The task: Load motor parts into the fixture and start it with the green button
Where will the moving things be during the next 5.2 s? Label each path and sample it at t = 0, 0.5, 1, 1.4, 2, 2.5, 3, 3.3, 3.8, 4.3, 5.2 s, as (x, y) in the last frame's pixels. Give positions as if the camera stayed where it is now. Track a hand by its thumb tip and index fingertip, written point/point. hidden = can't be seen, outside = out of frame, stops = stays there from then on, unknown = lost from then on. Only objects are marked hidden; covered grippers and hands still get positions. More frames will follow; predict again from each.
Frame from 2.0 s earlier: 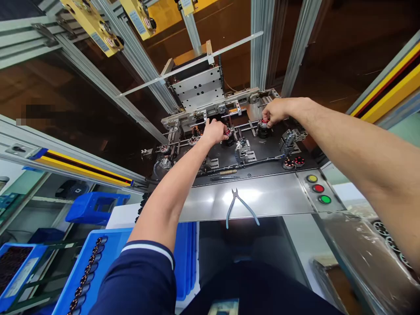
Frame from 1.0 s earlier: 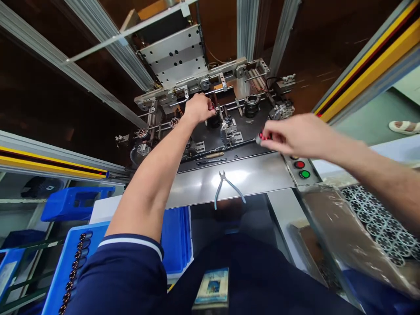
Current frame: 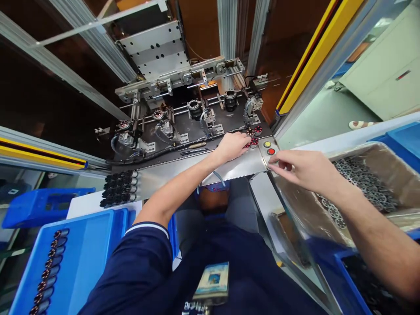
copper-wound motor stator: (124, 125) (122, 125) (120, 125) (129, 126) (129, 127) (126, 124) (174, 133) (243, 161) (244, 152) stops
copper-wound motor stator: (158, 115) (158, 115) (162, 117) (163, 116) (163, 117) (159, 104) (240, 149) (259, 155) (254, 151) stops
left hand: (246, 148)/(245, 145) (122, 106)/(122, 106) (135, 129)/(123, 125) (130, 133)/(127, 128) (128, 131)/(130, 126) (127, 128)/(130, 127) (168, 135)/(169, 134) (243, 162)/(240, 161) (244, 160)/(242, 152) (121, 207)/(119, 201) (112, 223)/(97, 203)
right hand: (270, 165)/(273, 166) (181, 120)/(186, 122) (161, 124)/(163, 116) (162, 125)/(164, 118) (163, 120)/(164, 116) (159, 111)/(161, 108) (243, 154)/(245, 152) (255, 161)/(260, 156) (259, 153)/(260, 147) (159, 204)/(155, 199) (118, 215)/(124, 193)

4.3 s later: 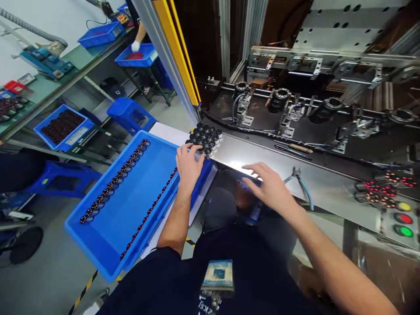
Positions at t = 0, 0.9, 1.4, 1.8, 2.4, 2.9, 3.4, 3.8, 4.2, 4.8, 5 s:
silver stator core with black caps: (195, 152) (237, 159) (317, 172) (369, 101) (335, 95) (329, 102) (331, 103) stops
silver stator core with black caps: hidden (259, 159) (348, 179) (382, 138) (404, 111) hidden hidden hidden hidden hidden hidden
silver stator core with black caps: hidden hidden hidden hidden hidden hidden hidden (202, 144) (201, 143) (211, 129) (211, 101)
silver stator core with black caps: hidden hidden hidden hidden hidden hidden hidden hidden (215, 149) (247, 139) (266, 120)
left hand: (202, 154)/(202, 148) (238, 174)/(234, 147) (319, 187)/(334, 168) (393, 95)/(380, 85) (327, 105)/(336, 94) (338, 110)/(339, 100) (330, 122)/(352, 93) (215, 142)/(213, 135) (207, 149)/(210, 146) (210, 132)/(206, 119) (213, 121)/(205, 92)
right hand: (243, 178)/(240, 170) (247, 171)/(263, 155) (342, 193)/(356, 165) unknown

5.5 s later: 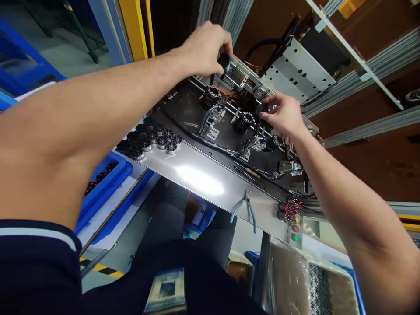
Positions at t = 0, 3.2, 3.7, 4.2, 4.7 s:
silver stator core with black caps: (223, 61) (211, 92) stops
silver stator core with black caps: (262, 109) (246, 117) stops
left hand: (221, 79)/(227, 60) (171, 238)/(171, 236) (188, 209)/(185, 204) (192, 209)/(186, 207) (240, 205)/(233, 198)

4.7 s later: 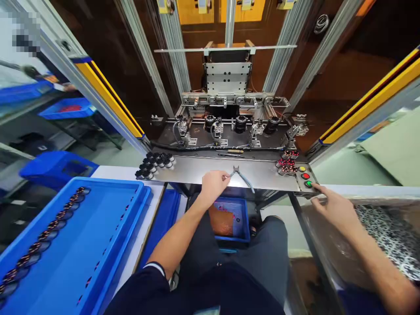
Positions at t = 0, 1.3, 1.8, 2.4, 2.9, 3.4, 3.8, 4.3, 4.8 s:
blue-handled cutting pliers: (236, 173) (186, 164) (186, 164) (186, 164) (186, 164) (186, 164) hidden hidden hidden
bare steel stator cores: hidden hidden hidden (351, 212) (373, 215) outside outside outside outside
left hand: (233, 178)/(228, 177) (275, 240)/(271, 233) (359, 226)/(351, 226) (349, 220)/(346, 209) (367, 219)/(374, 215) outside outside outside outside
right hand: (302, 195)/(304, 185) (356, 223)/(363, 200) (397, 302)/(412, 306) (393, 305)/(398, 303) outside outside outside outside unknown

